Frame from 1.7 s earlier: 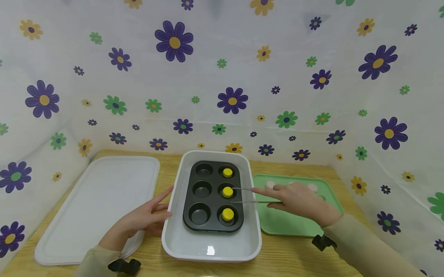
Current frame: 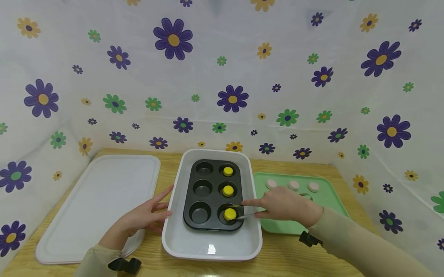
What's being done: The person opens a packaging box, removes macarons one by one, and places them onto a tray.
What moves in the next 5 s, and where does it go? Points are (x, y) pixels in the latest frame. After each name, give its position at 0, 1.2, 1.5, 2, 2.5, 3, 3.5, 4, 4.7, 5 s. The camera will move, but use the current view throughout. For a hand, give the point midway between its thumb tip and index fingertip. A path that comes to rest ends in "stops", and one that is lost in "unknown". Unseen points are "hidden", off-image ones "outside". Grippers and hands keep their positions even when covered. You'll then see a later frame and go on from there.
metal tongs: (253, 210) (276, 202) (289, 205) (295, 209) (295, 208) (294, 208) (285, 195) (249, 183) (247, 189) (247, 190)
yellow macaron: (230, 214) (252, 194) (267, 194) (274, 198) stops
right hand: (249, 209) (277, 204) (289, 205) (295, 210) (295, 210) (293, 209) (287, 197) (255, 185) (246, 189) (246, 190)

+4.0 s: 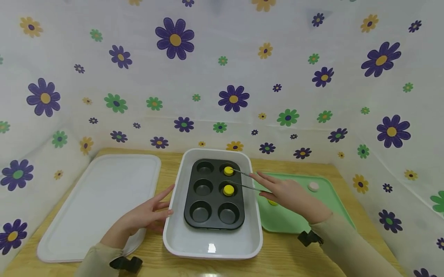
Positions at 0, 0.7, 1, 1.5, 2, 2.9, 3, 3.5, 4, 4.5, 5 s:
metal tongs: (250, 182) (248, 188) (247, 189) (247, 189) (247, 188) (249, 188) (252, 188) (284, 190) (311, 204) (319, 210) (317, 208)
yellow macaron: (228, 190) (228, 190) (228, 190) (228, 189) (228, 190) (228, 184) (230, 184) (264, 181) (293, 193) (301, 200) (298, 201)
right hand: (256, 184) (247, 189) (247, 190) (246, 190) (244, 190) (250, 189) (253, 190) (285, 193) (311, 206) (319, 211) (316, 210)

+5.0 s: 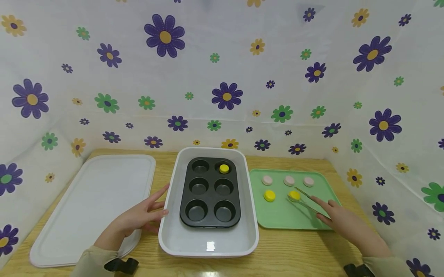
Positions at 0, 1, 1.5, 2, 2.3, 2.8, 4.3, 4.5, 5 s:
metal tongs: (312, 203) (252, 169) (238, 170) (239, 169) (237, 170) (238, 170) (244, 170) (254, 174) (305, 189)
yellow macaron: (224, 168) (224, 168) (224, 168) (224, 168) (223, 169) (222, 168) (225, 164) (235, 166) (285, 176)
right hand: (311, 205) (259, 173) (242, 171) (242, 169) (241, 170) (243, 171) (248, 172) (259, 176) (305, 190)

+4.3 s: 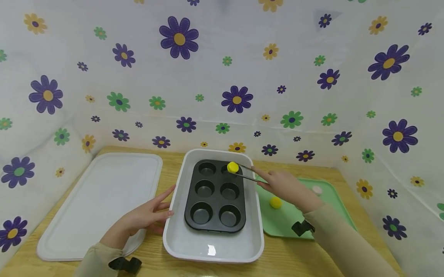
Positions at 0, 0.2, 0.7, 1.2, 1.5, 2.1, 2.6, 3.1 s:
metal tongs: (252, 175) (262, 178) (313, 197) (342, 213) (343, 217) (340, 217) (317, 215) (310, 224)
yellow macaron: (232, 167) (243, 170) (294, 182) (325, 199) (326, 204) stops
right hand: (255, 176) (267, 181) (314, 198) (342, 216) (343, 219) (340, 217) (322, 221) (316, 233)

